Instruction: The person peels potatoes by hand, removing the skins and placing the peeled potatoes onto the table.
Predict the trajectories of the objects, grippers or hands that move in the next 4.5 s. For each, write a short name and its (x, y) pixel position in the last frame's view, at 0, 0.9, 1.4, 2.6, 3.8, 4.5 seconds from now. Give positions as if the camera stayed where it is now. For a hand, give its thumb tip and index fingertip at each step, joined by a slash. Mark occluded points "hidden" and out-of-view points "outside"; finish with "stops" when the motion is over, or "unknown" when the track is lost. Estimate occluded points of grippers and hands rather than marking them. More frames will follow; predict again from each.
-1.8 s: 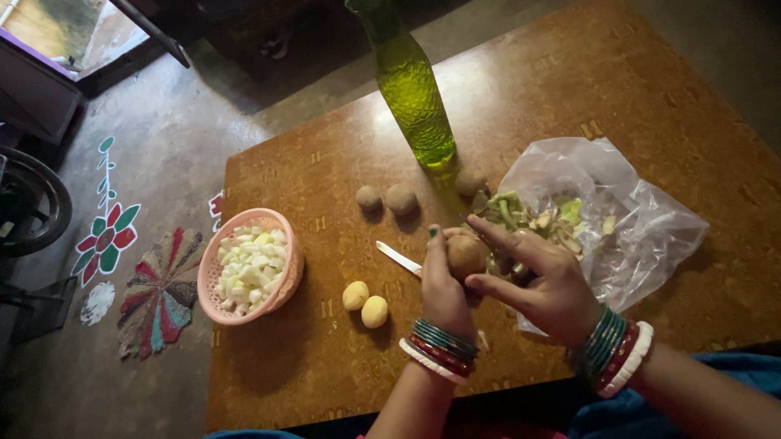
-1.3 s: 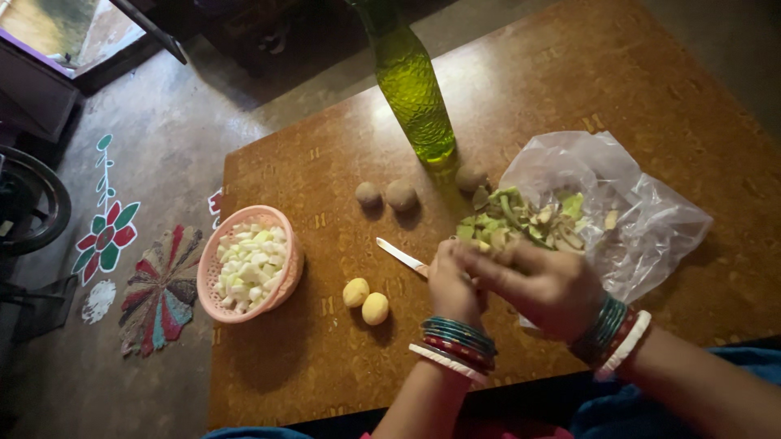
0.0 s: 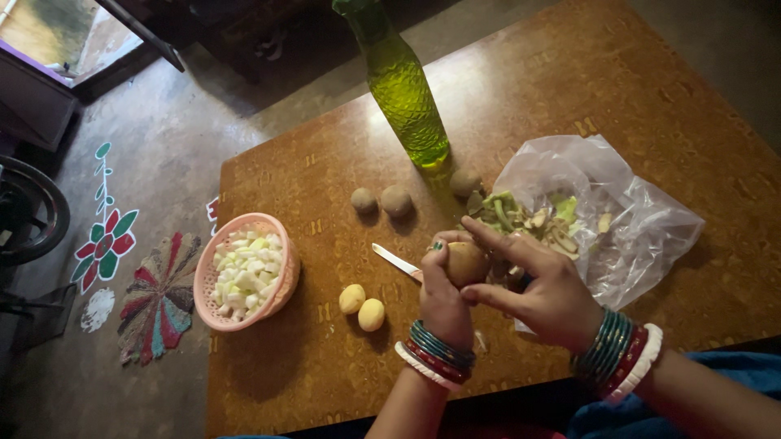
left hand: (437, 243)/(465, 237) (437, 235)/(475, 234) (437, 245)/(471, 242) (450, 253)/(464, 237) (430, 238)/(472, 241) (446, 251)/(468, 266)
right hand: (470, 299)/(467, 219) (475, 274)/(459, 244) (469, 298)/(459, 222) (466, 295)/(462, 219) (477, 286)/(478, 208) (470, 296)/(454, 244)

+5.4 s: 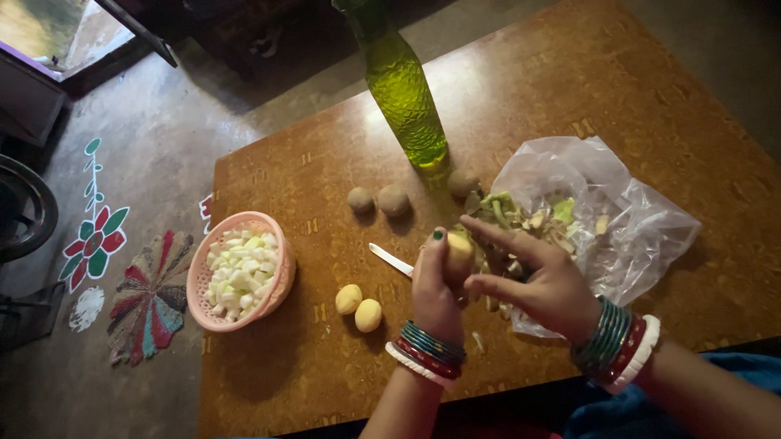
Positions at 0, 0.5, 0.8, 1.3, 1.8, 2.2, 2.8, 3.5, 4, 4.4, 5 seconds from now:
potato: (458, 256) (465, 266) (466, 267) (471, 257) (477, 246) (465, 269) (464, 265) (456, 278) (468, 284) (465, 274) (461, 272)
blue-handled peeler: (500, 259) hidden hidden hidden (513, 254) (505, 276) (496, 288) (499, 279) (499, 289) (499, 299) (506, 272)
left hand: (434, 237)/(458, 241) (445, 244)/(479, 238) (443, 244)/(479, 237) (448, 243)/(473, 246) (446, 237)/(473, 221) (437, 250)/(463, 243) (440, 253)/(469, 252) (425, 254)/(452, 245) (476, 272)/(473, 264) (447, 260)/(466, 262) (431, 247)/(464, 249)
right hand: (473, 289)/(468, 218) (467, 298)/(457, 238) (468, 301)/(458, 236) (480, 281)/(458, 256) (483, 275)/(485, 210) (474, 298)/(469, 229) (480, 298)/(445, 277) (469, 308)/(457, 237) (468, 313)/(450, 248) (490, 308)/(450, 290) (473, 299)/(463, 230)

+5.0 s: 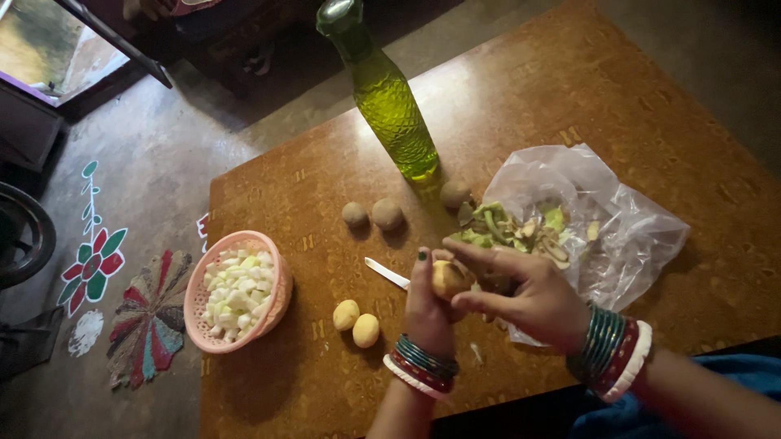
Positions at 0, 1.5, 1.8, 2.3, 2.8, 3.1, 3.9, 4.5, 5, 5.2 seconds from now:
blue-handled peeler: (491, 279) hidden (493, 288) (492, 295) (496, 278) (501, 269) hidden hidden hidden hidden
left hand: (419, 256)/(452, 256) (448, 266)/(468, 258) (476, 275)/(461, 264) (440, 249)/(470, 251) (429, 247)/(466, 257) (431, 252)/(462, 270) (448, 239)/(468, 247) (445, 246)/(463, 263) (431, 250)/(461, 262) (431, 241)/(462, 264)
right hand: (459, 307)/(447, 239) (462, 311)/(451, 261) (462, 318)/(447, 246) (469, 315)/(439, 292) (472, 299)/(460, 241) (475, 293)/(463, 230) (463, 300)/(448, 258) (464, 308)/(444, 264) (475, 283)/(463, 234) (471, 296)/(452, 241)

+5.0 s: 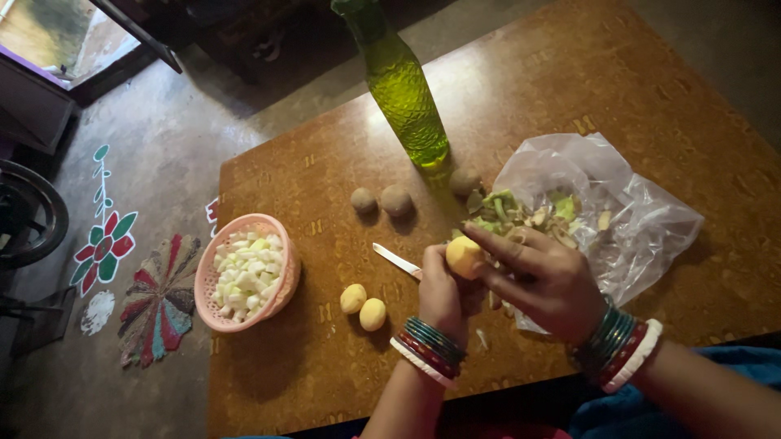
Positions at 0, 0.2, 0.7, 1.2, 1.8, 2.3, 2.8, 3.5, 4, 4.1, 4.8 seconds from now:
potato: (465, 257) (463, 262) (468, 263) (475, 266) (471, 258) (472, 280) (466, 266) (445, 280) (341, 298) (340, 299) (331, 307)
blue-handled peeler: hidden hidden hidden hidden hidden hidden hidden (519, 226) (499, 225) (502, 227) (507, 279)
left hand: (440, 240)/(470, 254) (441, 232)/(471, 255) (446, 242)/(487, 232) (450, 231)/(476, 241) (458, 238)/(474, 250) (460, 246)/(475, 273) (464, 246)/(469, 268) (437, 276)/(449, 253) (382, 315)/(367, 286) (373, 314)/(359, 287) (527, 305)/(509, 304)
right hand: (485, 274)/(474, 224) (481, 286)/(463, 231) (473, 282)/(459, 243) (480, 293)/(467, 228) (482, 284)/(452, 268) (483, 302)/(458, 249) (488, 295)/(444, 276) (513, 246)/(530, 178) (497, 251)/(512, 183) (506, 245)/(512, 191) (506, 242)/(491, 227)

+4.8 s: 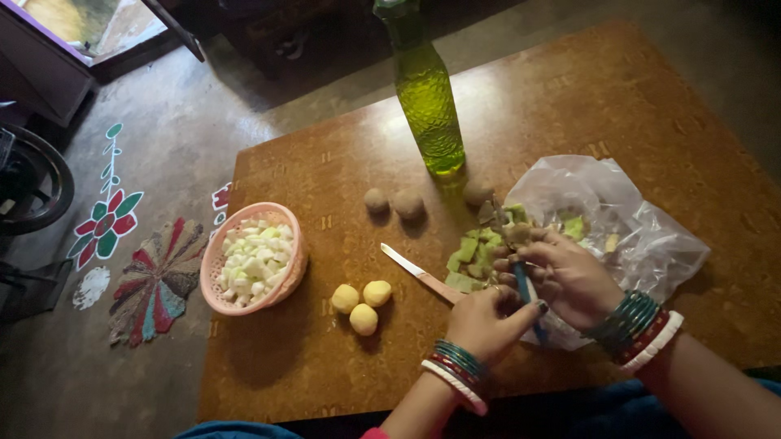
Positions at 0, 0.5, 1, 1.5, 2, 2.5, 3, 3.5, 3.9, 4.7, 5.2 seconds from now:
potato: (478, 193) (478, 193) (478, 193) (478, 193) (469, 179) (477, 248) (474, 258) (484, 260) (481, 248) (489, 256) (485, 247)
blue-handled peeler: (524, 283) (520, 272) (514, 268) (585, 203) (585, 197) (534, 220) (515, 258) (519, 258) (503, 274) (520, 261) (523, 259)
left hand: (543, 308)/(523, 307) (531, 310)/(508, 317) (526, 301)/(506, 308) (496, 210)/(493, 200) (470, 189)/(462, 169) (452, 221)/(491, 234) (443, 244)/(477, 237) (462, 240)/(494, 250) (470, 252)/(476, 234) (469, 238)/(501, 227) (460, 234)/(497, 230)
right hand: (526, 247)/(512, 232) (540, 232)/(552, 215) (561, 230)/(548, 207) (585, 176)/(597, 155) (581, 173)/(573, 159) (530, 229)/(516, 206) (488, 290)/(475, 226) (485, 287)/(479, 217) (496, 284)/(464, 269) (486, 291)/(485, 219) (487, 274)/(486, 230)

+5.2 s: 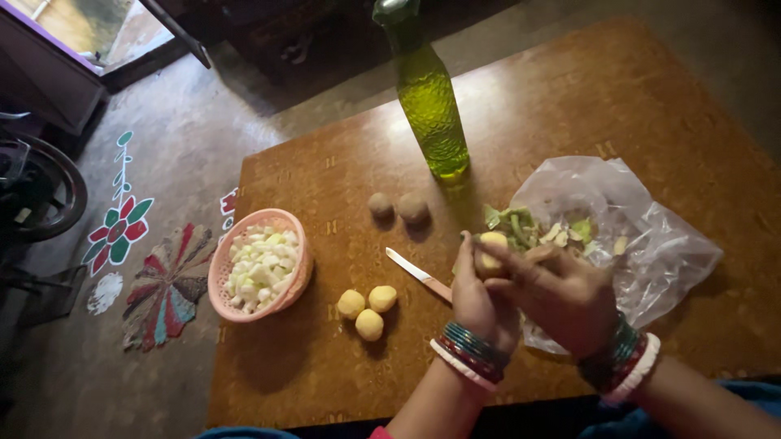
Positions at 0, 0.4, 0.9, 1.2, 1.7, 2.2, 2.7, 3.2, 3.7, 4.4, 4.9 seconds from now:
blue-handled peeler: (529, 268) (532, 267) (527, 268) (522, 273) (536, 264) (540, 265) (544, 267) (542, 271) (541, 275) (540, 268) (539, 255)
left hand: (465, 241)/(503, 237) (472, 248)/(501, 238) (480, 246)/(511, 235) (473, 249)/(511, 241) (471, 237)/(502, 236) (479, 246)/(524, 234) (469, 232)/(491, 239) (464, 238)/(494, 242) (463, 243)/(494, 238) (451, 241)/(492, 229) (462, 244)/(500, 227)
right hand: (493, 283)/(490, 240) (497, 300)/(503, 216) (499, 298)/(498, 235) (509, 291)/(485, 267) (503, 292)/(508, 220) (499, 288)/(492, 243) (506, 295)/(511, 222) (507, 277)/(506, 238) (502, 302)/(505, 228) (512, 288)/(522, 231) (531, 277)/(521, 220)

